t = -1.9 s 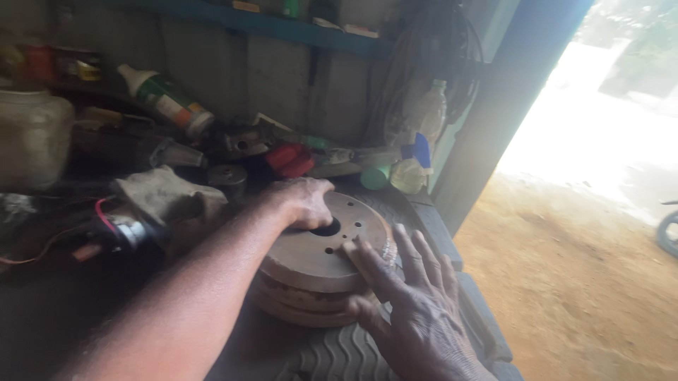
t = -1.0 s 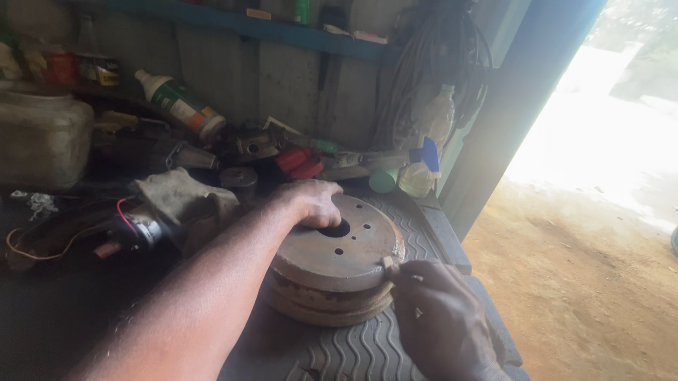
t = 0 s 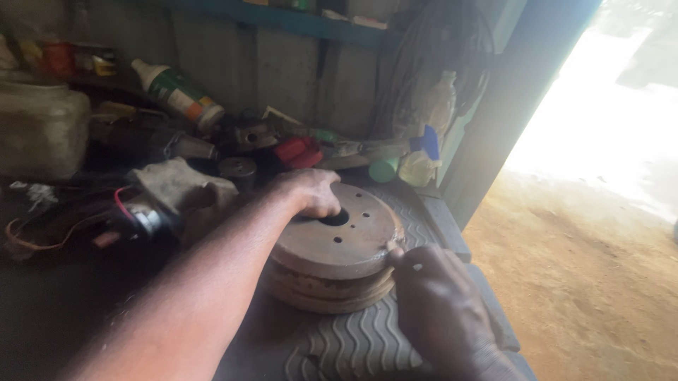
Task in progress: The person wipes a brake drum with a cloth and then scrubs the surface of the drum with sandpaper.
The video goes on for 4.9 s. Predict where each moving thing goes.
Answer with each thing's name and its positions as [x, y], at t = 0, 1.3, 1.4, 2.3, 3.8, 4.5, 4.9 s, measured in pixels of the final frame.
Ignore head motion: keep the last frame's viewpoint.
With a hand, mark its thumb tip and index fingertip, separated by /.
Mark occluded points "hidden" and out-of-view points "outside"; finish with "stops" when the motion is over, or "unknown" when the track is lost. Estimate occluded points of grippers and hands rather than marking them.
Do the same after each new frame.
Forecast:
small piece of sandpaper: [394, 249] [392, 246] [385, 248] [396, 241] [375, 226] [363, 220] [340, 227]
left hand: [330, 211]/[334, 176] [330, 210]/[336, 176] [330, 210]/[336, 176] [325, 211]/[332, 175] [336, 212]/[341, 192] [331, 213]/[339, 194] [321, 183]/[325, 171]
right hand: [388, 272]/[381, 267] [399, 264]/[390, 252] [401, 263]/[390, 253] [403, 253]/[393, 242] [394, 250]/[381, 235] [369, 252]/[366, 231] [348, 261]/[351, 225]

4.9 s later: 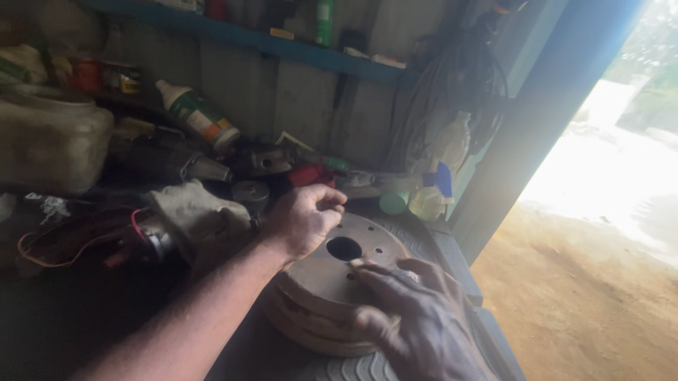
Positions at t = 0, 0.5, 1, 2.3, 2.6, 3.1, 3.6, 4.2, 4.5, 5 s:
rusty round brake drum: [341, 264] [339, 268] [341, 264] [338, 261] [338, 261] [339, 260] [353, 252] [357, 254] [344, 249] [346, 249]
small piece of sandpaper: [357, 264] [362, 248] [342, 262] [400, 247] [401, 248] [406, 253] [413, 253] [414, 246] stops
left hand: [338, 215]/[342, 202] [337, 217]/[345, 204] [337, 216]/[343, 204] [341, 211]/[344, 201] [341, 215]/[342, 206] [410, 319]/[373, 232] [379, 321]/[382, 232] [393, 273]/[377, 219] [309, 203]/[300, 188] [307, 212]/[307, 201]
right hand: [365, 301]/[368, 261] [355, 291]/[354, 267] [353, 303]/[357, 262] [415, 271]/[408, 249] [416, 270]/[406, 252] [425, 272]/[412, 259] [413, 275]/[414, 253] [410, 275]/[418, 247] stops

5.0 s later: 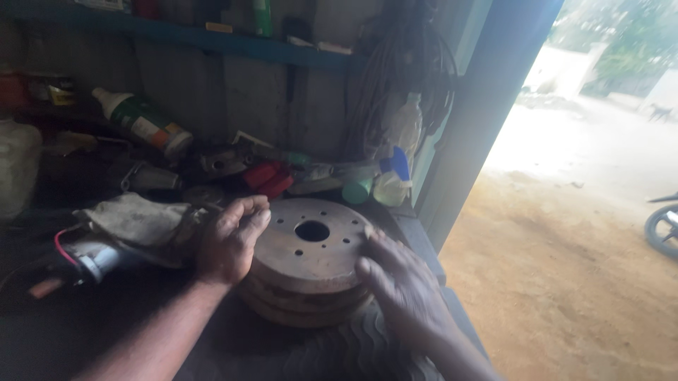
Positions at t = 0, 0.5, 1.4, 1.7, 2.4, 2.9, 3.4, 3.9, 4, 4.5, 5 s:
rusty round brake drum: [309, 246] [311, 247] [315, 244] [313, 232] [313, 243] [310, 246] [317, 249] [313, 243] [314, 245] [312, 244] [315, 251]
left hand: [265, 212]/[266, 202] [264, 213]/[266, 204] [271, 215]/[275, 207] [266, 208]/[270, 203] [267, 215]/[272, 210] [352, 222]/[331, 198] [354, 223]/[335, 199] [353, 220]/[333, 197] [354, 221]/[335, 197] [354, 220]/[334, 197] [357, 225]/[337, 202]
right hand: [365, 263]/[375, 231] [366, 265]/[371, 232] [358, 269]/[379, 235] [361, 257]/[364, 226] [373, 247]/[380, 230] [368, 247]/[377, 231] [365, 247]/[377, 229] [365, 249]/[376, 237] [364, 244]/[376, 229] [357, 243]/[367, 232] [356, 243]/[367, 223]

